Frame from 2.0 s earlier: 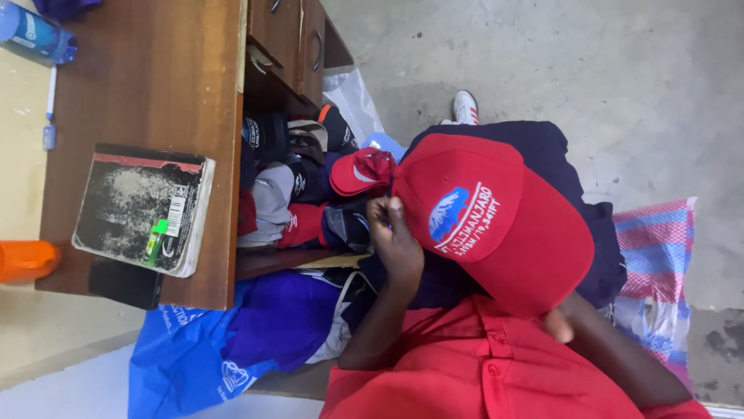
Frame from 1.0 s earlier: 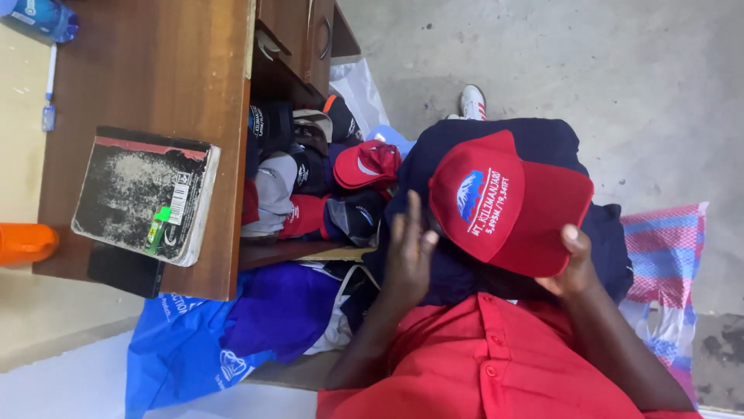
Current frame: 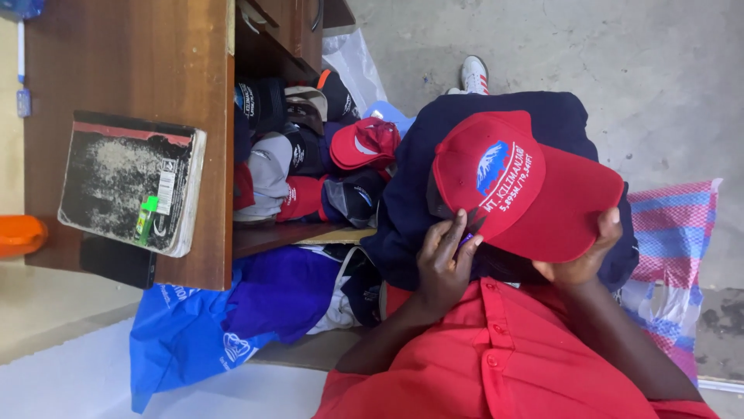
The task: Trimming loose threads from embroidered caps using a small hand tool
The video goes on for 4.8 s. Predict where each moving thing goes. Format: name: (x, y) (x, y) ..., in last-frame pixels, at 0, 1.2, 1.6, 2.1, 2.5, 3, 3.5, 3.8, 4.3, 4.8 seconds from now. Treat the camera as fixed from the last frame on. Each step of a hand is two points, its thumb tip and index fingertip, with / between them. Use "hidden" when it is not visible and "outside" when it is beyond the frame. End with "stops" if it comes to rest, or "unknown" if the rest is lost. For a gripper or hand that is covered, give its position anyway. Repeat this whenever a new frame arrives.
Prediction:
red Kilimanjaro embroidered cap: (523, 187) (519, 189) (521, 188) (523, 188) (517, 188) (512, 187) stops
purple thread snips: (468, 234) (470, 234) (462, 231) (466, 226) (452, 220) (453, 218) stops
left hand: (478, 239)/(464, 212) (480, 235)/(465, 211) (471, 230)/(461, 213) (476, 227)/(467, 209) (470, 229)/(474, 209) (467, 229)/(470, 207) (468, 228)/(469, 205) (469, 227)/(471, 204) (467, 221)/(473, 207) (468, 221)/(476, 206)
right hand: (548, 228)/(598, 210) (603, 224)/(563, 197) (605, 225)/(566, 199) (611, 227)/(571, 199) (598, 225)/(549, 194) (575, 208)/(529, 194) (573, 216)/(532, 194) (575, 213)/(535, 188) (573, 215)/(534, 191) (566, 221)/(529, 201)

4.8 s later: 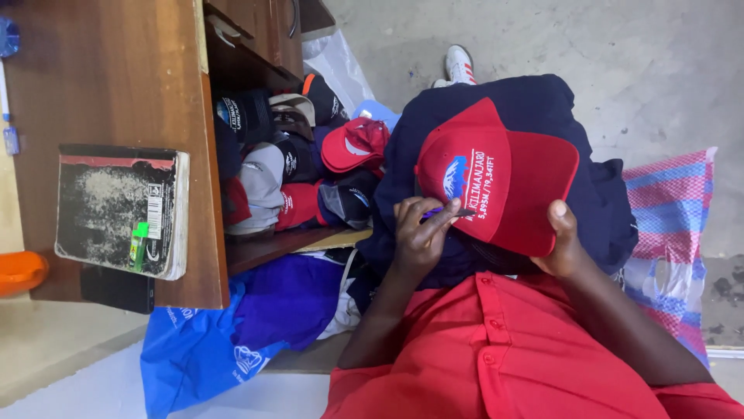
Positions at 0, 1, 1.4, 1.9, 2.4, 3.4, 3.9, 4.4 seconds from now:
right hand: (559, 208)/(521, 190) (554, 203)/(516, 185) (551, 208)/(521, 195) (549, 208)/(515, 194) (549, 211)/(514, 197) (548, 196)/(507, 187) stops

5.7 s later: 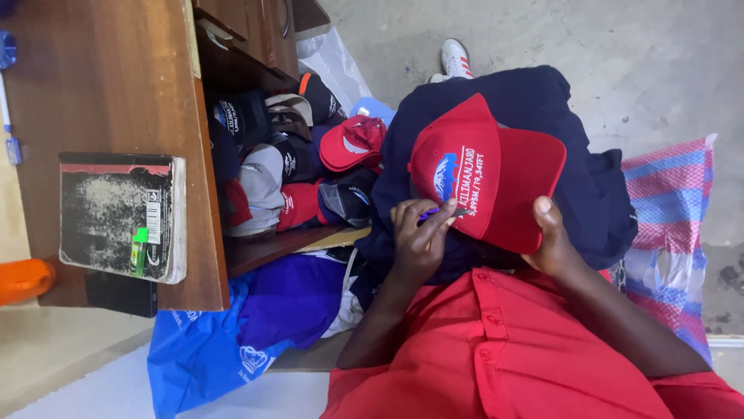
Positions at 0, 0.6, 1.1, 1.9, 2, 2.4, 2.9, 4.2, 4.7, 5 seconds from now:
right hand: (542, 202)/(508, 191) (536, 204)/(503, 187) (530, 203)/(499, 185) (537, 204)/(504, 188) (537, 204)/(503, 187) (535, 202)/(500, 185) (536, 203)/(503, 185) (526, 224)/(506, 195) (540, 215)/(510, 193) (541, 215)/(510, 197)

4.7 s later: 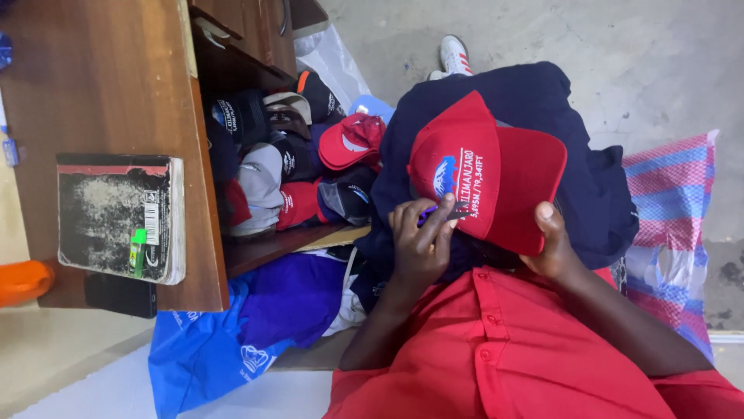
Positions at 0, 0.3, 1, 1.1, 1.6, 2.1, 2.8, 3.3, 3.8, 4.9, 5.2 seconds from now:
right hand: (545, 213)/(515, 190) (545, 212)/(515, 194) (508, 233)/(507, 202) (510, 232)/(509, 210) (532, 216)/(514, 197) (534, 230)/(511, 204) (545, 221)/(513, 203) (516, 223)/(498, 212) (517, 224)/(505, 205) (520, 228)/(501, 196) (532, 229)/(509, 191)

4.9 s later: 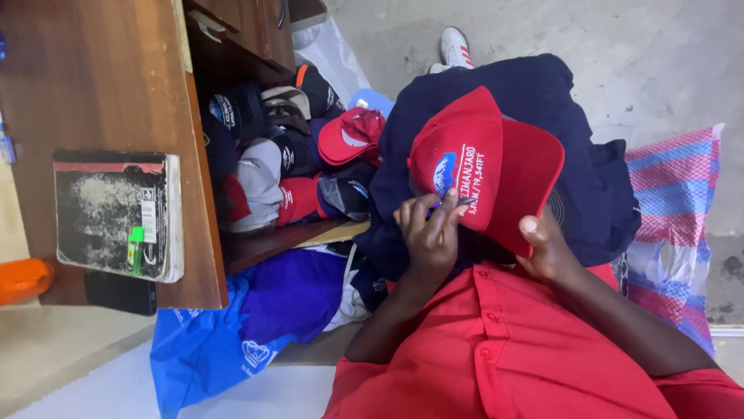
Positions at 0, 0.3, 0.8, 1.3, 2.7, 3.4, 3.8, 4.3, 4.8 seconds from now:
purple thread snips: (444, 204) (444, 203) (442, 206) (441, 204) (433, 206) (432, 207) (434, 207) (433, 203) (423, 205)
left hand: (467, 207)/(457, 190) (465, 206)/(457, 189) (469, 207)/(460, 191) (468, 211)/(456, 188) (458, 209)/(454, 194) (457, 212)/(451, 190) (459, 212)/(452, 190) (458, 208)/(452, 188) (452, 209)/(447, 191)
right hand: (518, 222)/(500, 190) (530, 222)/(508, 185) (533, 227)/(512, 188) (519, 241)/(493, 200) (520, 254)/(499, 208) (537, 237)/(506, 197) (538, 236)/(507, 196) (532, 233)/(501, 192) (529, 239)/(495, 194)

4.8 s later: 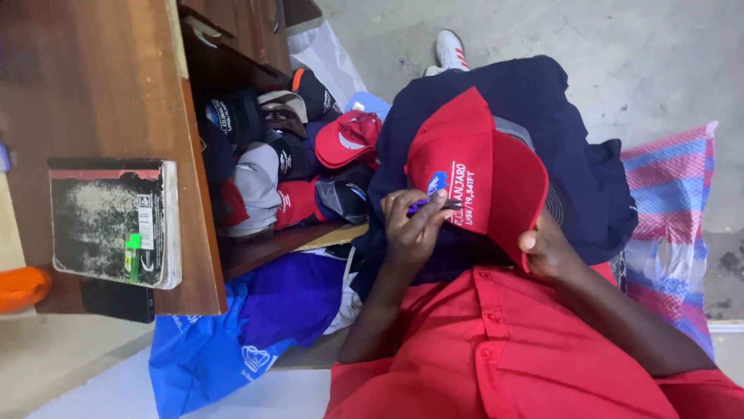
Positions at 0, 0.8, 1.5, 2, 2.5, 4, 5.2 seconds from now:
right hand: (531, 240)/(497, 195) (537, 241)/(495, 207) (535, 240)/(503, 186) (541, 240)/(501, 193) (541, 241)/(507, 208) (547, 236)/(515, 214) (541, 240)/(507, 197)

